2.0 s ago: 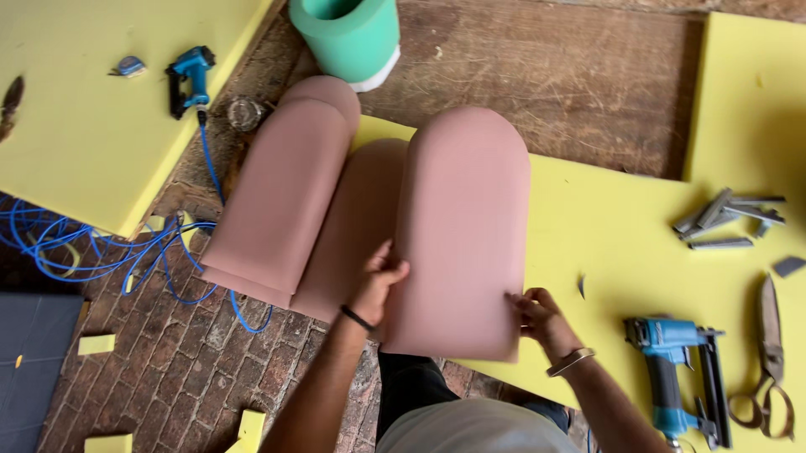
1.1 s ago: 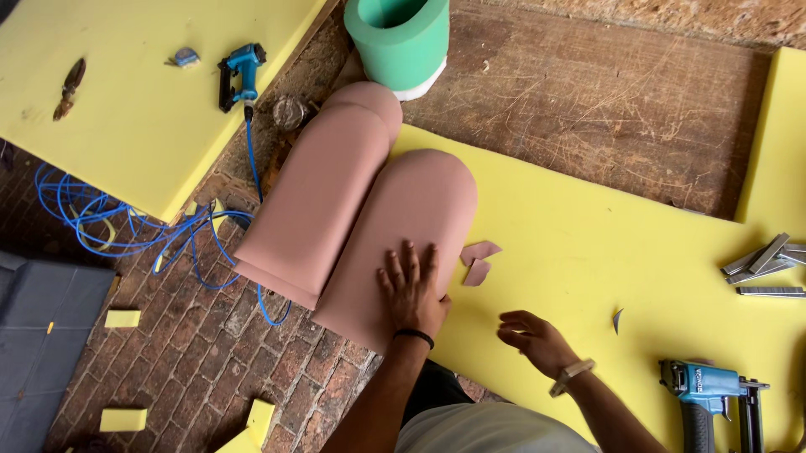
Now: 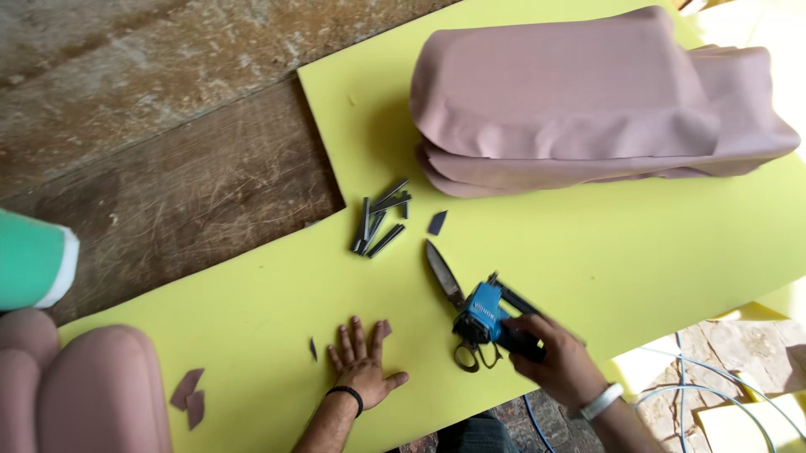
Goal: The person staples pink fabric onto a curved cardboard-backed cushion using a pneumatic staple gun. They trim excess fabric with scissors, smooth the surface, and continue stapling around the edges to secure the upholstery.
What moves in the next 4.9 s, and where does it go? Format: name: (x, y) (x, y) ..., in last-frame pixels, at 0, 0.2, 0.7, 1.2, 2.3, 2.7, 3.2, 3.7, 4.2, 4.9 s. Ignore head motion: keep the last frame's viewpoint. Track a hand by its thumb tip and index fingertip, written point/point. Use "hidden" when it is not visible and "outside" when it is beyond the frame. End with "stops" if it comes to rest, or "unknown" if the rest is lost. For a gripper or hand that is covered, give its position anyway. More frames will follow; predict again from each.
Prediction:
blue pneumatic staple gun: (501, 321) (558, 270) (563, 276) stops
board-backed cushion with loose pink fabric: (560, 88) (560, 88) (549, 102) (553, 102) (378, 351) (386, 344) stops
left hand: (401, 376)/(374, 322) (404, 384)/(373, 326) (405, 386)/(375, 327) (400, 348)/(383, 313) (257, 418)/(252, 420) (247, 418)/(251, 417) (251, 416)/(253, 418) (250, 422)/(255, 424) (246, 413)/(253, 418) (241, 348)/(236, 355)
right hand: (515, 356)/(507, 322) (556, 309)/(549, 282) (637, 96)/(683, 111) (622, 130)/(622, 135) (468, 331)/(490, 317) (475, 323)/(480, 316) (483, 312)/(489, 299) (485, 316)/(492, 308) (474, 312)/(485, 290) (445, 261)/(453, 236)

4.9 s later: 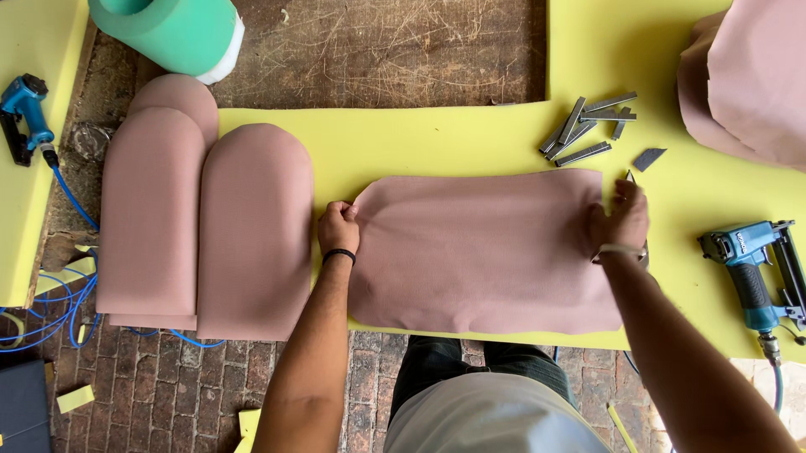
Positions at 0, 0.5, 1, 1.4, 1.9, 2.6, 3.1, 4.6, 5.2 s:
blue pneumatic staple gun: (756, 272) (756, 272) (756, 272) (756, 272) (756, 272) (756, 272) (756, 272) (730, 249) (609, 175)
board-backed cushion with loose pink fabric: (481, 252) (489, 253) (488, 252) (486, 250) (475, 248) (519, 257) (520, 217) (439, 224) (444, 241)
left hand: (355, 201)/(348, 206) (362, 205)/(354, 208) (352, 244)/(345, 255) (402, 254)/(397, 233) (417, 258)/(405, 223) (373, 216)/(380, 219) (478, 156)/(496, 133) (451, 125)/(436, 56) (488, 157)/(474, 51)
right hand: (595, 201)/(620, 179) (451, 246)/(473, 202) (451, 243)/(471, 198) (436, 251)/(448, 211) (531, 251)/(578, 225) (654, 224)/(612, 219) (563, 199)/(538, 215) (681, 264)/(754, 238) (572, 214)/(582, 175)

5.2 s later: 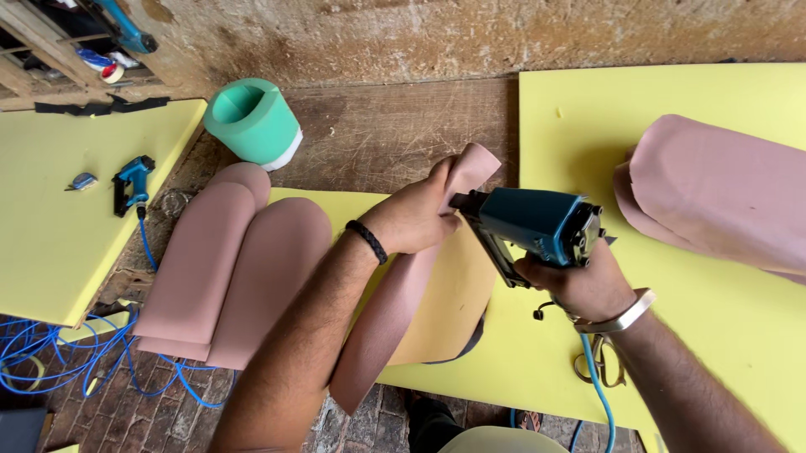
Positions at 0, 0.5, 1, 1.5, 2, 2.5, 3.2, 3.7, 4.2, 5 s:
blue pneumatic staple gun: (531, 233) (533, 272) (536, 333) (536, 333) (536, 333) (536, 318) (525, 281) (508, 253) (519, 235) (533, 299)
board-backed cushion with loose pink fabric: (422, 287) (421, 272) (451, 253) (448, 246) (442, 244) (448, 246) (431, 252) (435, 254) (441, 252) (451, 246)
left hand: (456, 223)/(448, 153) (453, 207)/(448, 144) (481, 149)/(488, 113) (425, 226)/(432, 178) (405, 290)/(399, 224) (406, 294)/(403, 222) (403, 196)/(422, 159) (435, 227)/(442, 167) (438, 230)/(447, 158) (450, 226)/(451, 165)
right hand: (518, 268)/(527, 240) (520, 293)/(530, 281) (433, 353)/(473, 262) (425, 326)/(430, 268) (470, 301)/(480, 260) (529, 332)/(540, 319) (517, 306)/(524, 279) (509, 283)/(516, 258) (513, 261)/(520, 231) (518, 322)/(537, 292)

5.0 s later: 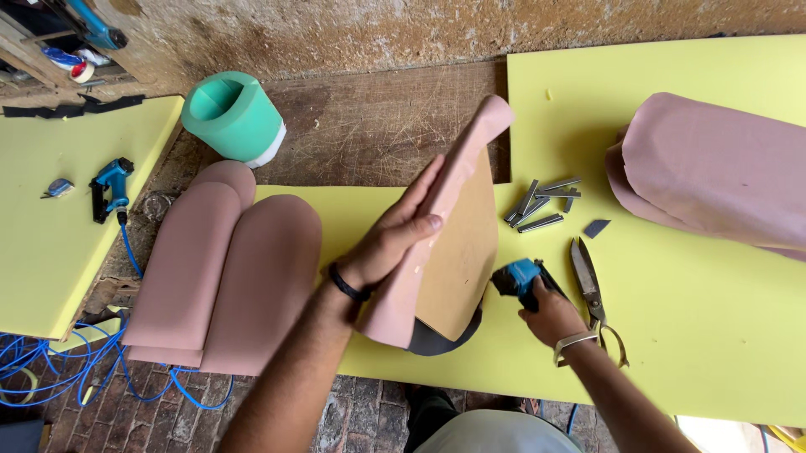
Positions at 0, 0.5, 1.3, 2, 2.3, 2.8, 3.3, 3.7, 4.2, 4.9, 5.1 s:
blue pneumatic staple gun: (529, 287) (528, 298) (526, 326) (526, 326) (526, 326) (526, 326) (526, 326) (526, 326) (526, 326) (550, 319) (551, 318)
board-backed cushion with loose pink fabric: (443, 239) (595, 314) (376, 256) (391, 273) (414, 271) (426, 264) (426, 249) (426, 261) (406, 253) (405, 241) (405, 241)
left hand: (441, 219)/(440, 155) (597, 291)/(602, 251) (284, 165)/(301, 137) (379, 264)/(397, 182) (375, 232)/(376, 219) (415, 260)/(397, 236) (401, 242)/(385, 240) (379, 184)/(421, 192) (416, 201)/(457, 198) (403, 217)/(416, 159) (404, 219)/(420, 162)
right hand: (515, 309)/(532, 278) (674, 342)/(629, 330) (493, 318)/(462, 294) (391, 259)/(386, 192) (412, 245)/(405, 202) (430, 224)/(422, 198) (460, 242)/(481, 220) (423, 274)/(482, 198) (387, 269)/(468, 178) (509, 350)/(538, 321) (530, 334)/(560, 311)

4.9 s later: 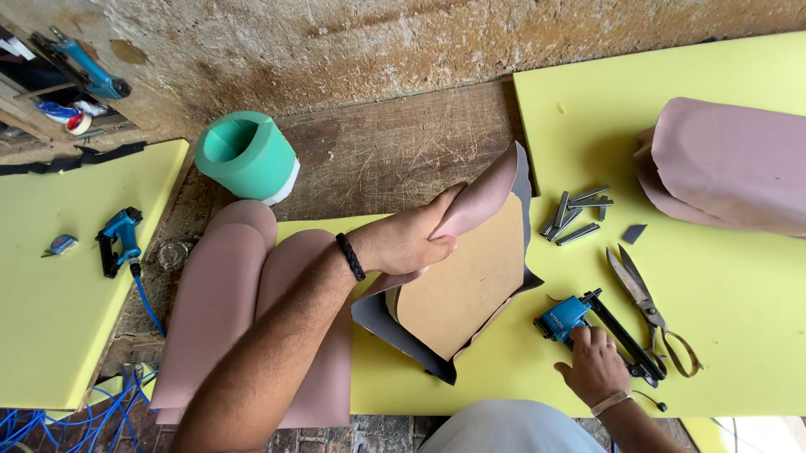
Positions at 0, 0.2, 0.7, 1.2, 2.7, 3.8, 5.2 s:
blue pneumatic staple gun: (592, 330) (590, 328) (549, 294) (522, 346) (555, 320) (584, 340) (584, 340)
board-backed cushion with loose pink fabric: (456, 267) (456, 267) (453, 268) (470, 264) (482, 268) (471, 328) (464, 312)
left hand: (453, 242)/(457, 183) (454, 244)/(462, 185) (456, 252)/(465, 186) (405, 244)/(461, 215) (424, 306)/(450, 244) (401, 350)/(426, 318) (390, 326)/(402, 302)
right hand: (553, 366)/(577, 333) (568, 347)/(596, 320) (527, 346)/(539, 324) (518, 395)/(534, 374) (541, 357)/(546, 340) (459, 351)/(445, 299) (421, 310)/(436, 335)

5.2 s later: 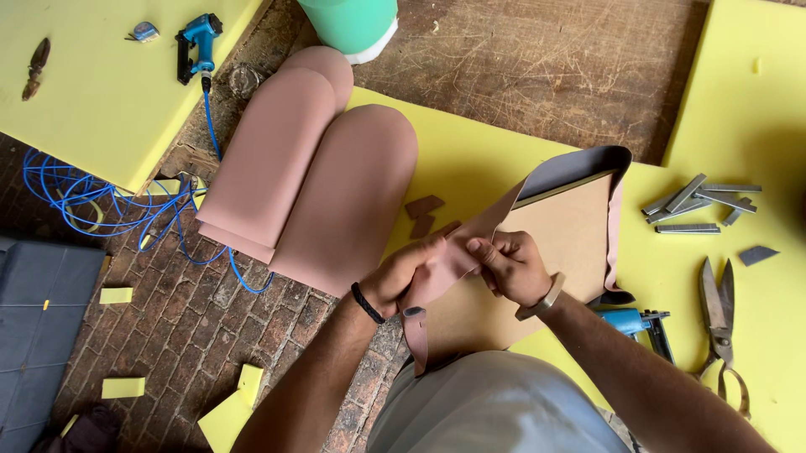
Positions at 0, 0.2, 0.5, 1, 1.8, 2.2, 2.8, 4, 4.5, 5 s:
blue pneumatic staple gun: (636, 330) (636, 330) (636, 330) (642, 340) (604, 305) (615, 327) (646, 352) (646, 352) (646, 352) (621, 318)
board-backed cushion with loose pink fabric: (516, 258) (516, 254) (518, 253) (521, 254) (496, 248) (506, 235) (552, 215) (580, 214) (583, 237) (581, 227)
left hand: (435, 240)/(455, 221) (453, 238)/(471, 230) (458, 252)/(465, 214) (465, 262)/(466, 216) (474, 227)/(461, 212) (545, 112)/(554, 138) (534, 134)/(575, 88) (559, 190)/(590, 133) (569, 204)/(593, 134) (574, 188)/(583, 123)
right hand: (472, 237)/(476, 267) (470, 240)/(474, 263) (536, 287)/(539, 276) (612, 342)/(645, 337) (575, 338)/(591, 341) (587, 336)/(617, 301) (506, 286)/(511, 263) (580, 213)/(572, 214) (560, 263)/(552, 271) (588, 334)/(624, 320)

